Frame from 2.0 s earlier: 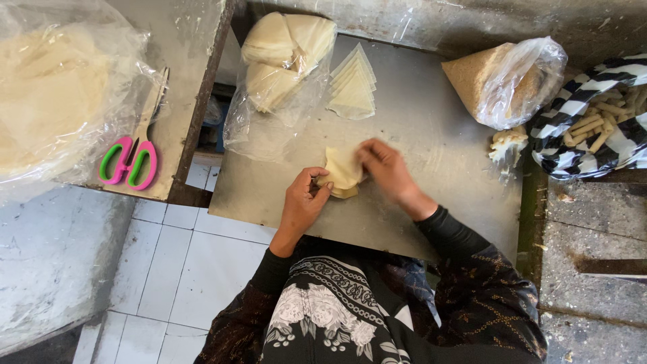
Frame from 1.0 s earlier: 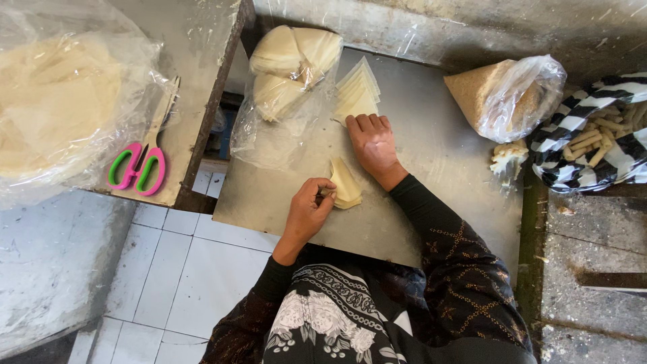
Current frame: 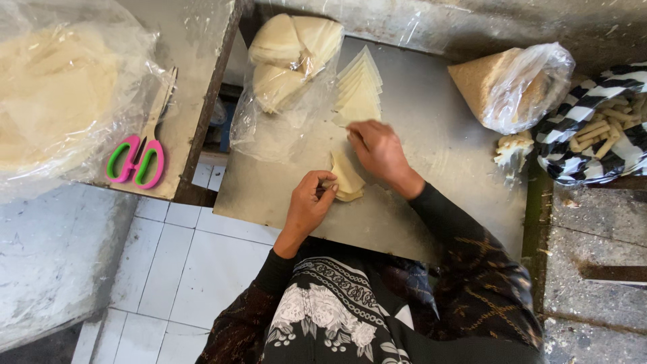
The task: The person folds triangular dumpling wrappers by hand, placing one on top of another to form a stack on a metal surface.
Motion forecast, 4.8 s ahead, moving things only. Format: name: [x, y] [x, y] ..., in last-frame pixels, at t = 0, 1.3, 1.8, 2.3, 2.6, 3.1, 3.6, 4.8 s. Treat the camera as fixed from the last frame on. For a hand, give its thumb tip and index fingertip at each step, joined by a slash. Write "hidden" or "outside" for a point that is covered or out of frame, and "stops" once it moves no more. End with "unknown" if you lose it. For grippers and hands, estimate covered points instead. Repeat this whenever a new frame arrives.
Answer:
right hand: [351, 135]/[350, 127] [346, 189]/[344, 180] [348, 182]/[348, 173] [344, 188]/[344, 180] [342, 191]/[344, 182] [346, 179]/[345, 174] [348, 180]/[346, 173] [355, 170]/[351, 169]

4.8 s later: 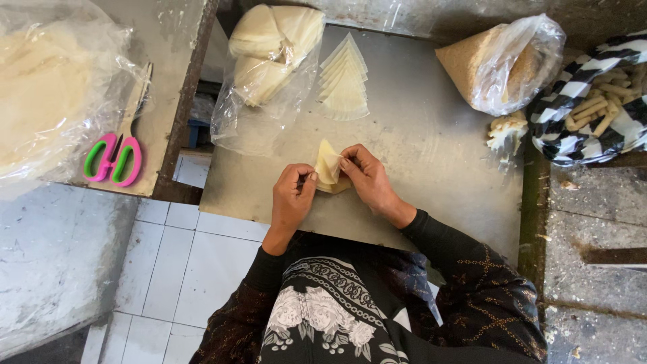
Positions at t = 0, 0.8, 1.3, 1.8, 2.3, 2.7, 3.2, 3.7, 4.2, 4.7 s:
thin triangular wrapper: [330, 162] [376, 130] [347, 93] [346, 94] [345, 94] [344, 97] [344, 102] [344, 102] hidden hidden
thin triangular wrapper: hidden hidden hidden hidden hidden hidden [321, 164] [371, 89] [345, 103] [343, 105]
right hand: [342, 160]/[339, 160] [384, 120]/[380, 117] [353, 116]/[346, 104] [338, 119]/[332, 107] [336, 123]/[329, 112] [336, 127]/[333, 109] [327, 183]/[329, 174] [376, 105]/[376, 99] [343, 132]/[337, 117] [339, 135]/[331, 120]

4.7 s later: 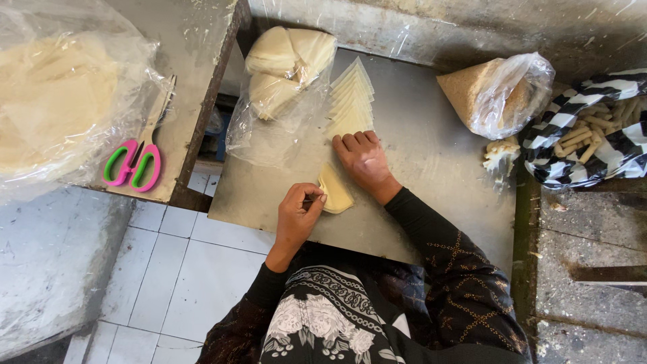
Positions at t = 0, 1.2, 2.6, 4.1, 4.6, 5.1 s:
thin triangular wrapper: hidden hidden [330, 179] [349, 134] stops
right hand: [345, 152]/[338, 138] [333, 204]/[333, 189] [340, 193]/[339, 187] [344, 161]/[339, 143] [344, 161]/[337, 143] [339, 155]/[336, 141]

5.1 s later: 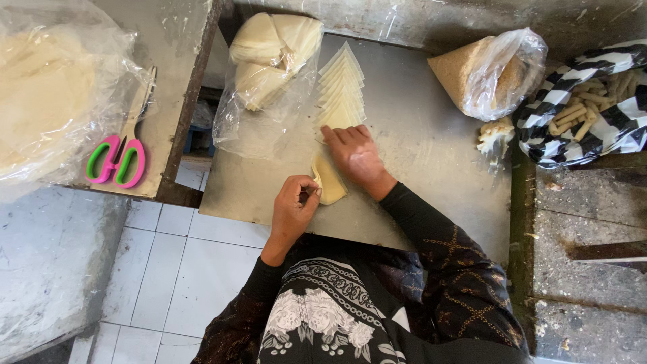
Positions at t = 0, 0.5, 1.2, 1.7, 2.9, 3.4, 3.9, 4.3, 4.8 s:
thin triangular wrapper: hidden hidden hidden [322, 172] [342, 123] [339, 127] [339, 127] [336, 133] [336, 133]
right hand: [330, 143]/[326, 129] [324, 197]/[323, 175] [329, 188]/[329, 176] [330, 192]/[322, 179] [336, 150]/[333, 136] [333, 154]/[326, 138] [324, 147]/[324, 138] [322, 196]/[321, 176] [324, 188]/[321, 179]

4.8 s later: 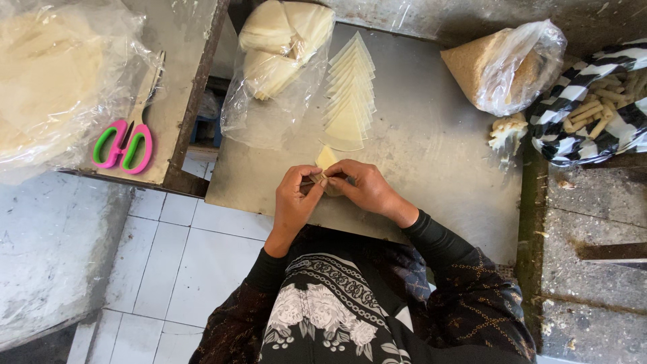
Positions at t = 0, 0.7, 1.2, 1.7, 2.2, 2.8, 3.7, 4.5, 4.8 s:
small stack of triangular wrappers: [328, 170] [327, 170] [327, 171] [327, 171] [325, 177] stops
thin triangular wrapper: hidden hidden hidden [328, 166] [370, 142] [370, 134] [344, 127] stops
left hand: [324, 182]/[319, 170] [322, 179]/[317, 171] [325, 181]/[317, 169] [324, 179]/[316, 169] [315, 181]/[308, 173] [308, 181]/[312, 176] [313, 182]/[313, 179] [320, 186]/[318, 183] [320, 188]/[318, 185]
right hand: [331, 182]/[328, 173] [329, 185]/[328, 174] [333, 179]/[329, 171] [331, 179]/[331, 174] [378, 129]/[375, 126] [381, 120]/[374, 117] [323, 184]/[321, 175] [327, 189]/[328, 184] [330, 190]/[328, 184]

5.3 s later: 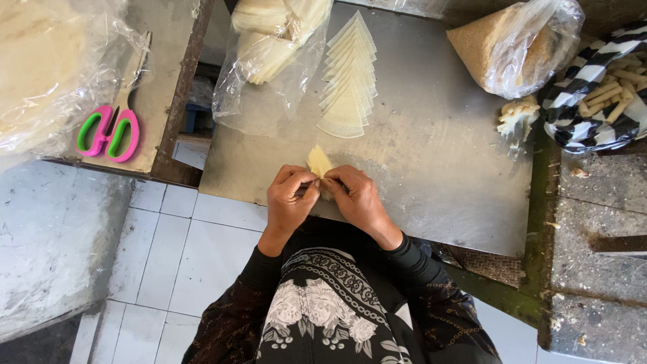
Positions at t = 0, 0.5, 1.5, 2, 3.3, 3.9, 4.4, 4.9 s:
thin triangular wrapper: hidden hidden hidden [326, 173] [353, 164] [363, 199] [376, 209] [365, 217]
left hand: [317, 181]/[317, 178] [316, 181]/[316, 177] [320, 185]/[319, 181] [320, 181]/[319, 179] [294, 179]/[289, 177] [344, 190]/[359, 184] [373, 203]/[383, 190] [357, 192]/[375, 197]
right hand: [327, 181]/[327, 177] [331, 177]/[329, 175] [329, 183]/[328, 178] [333, 180]/[332, 178] [355, 170]/[364, 162] [357, 219]/[366, 206] [379, 208]/[379, 200] [373, 206]/[377, 203]

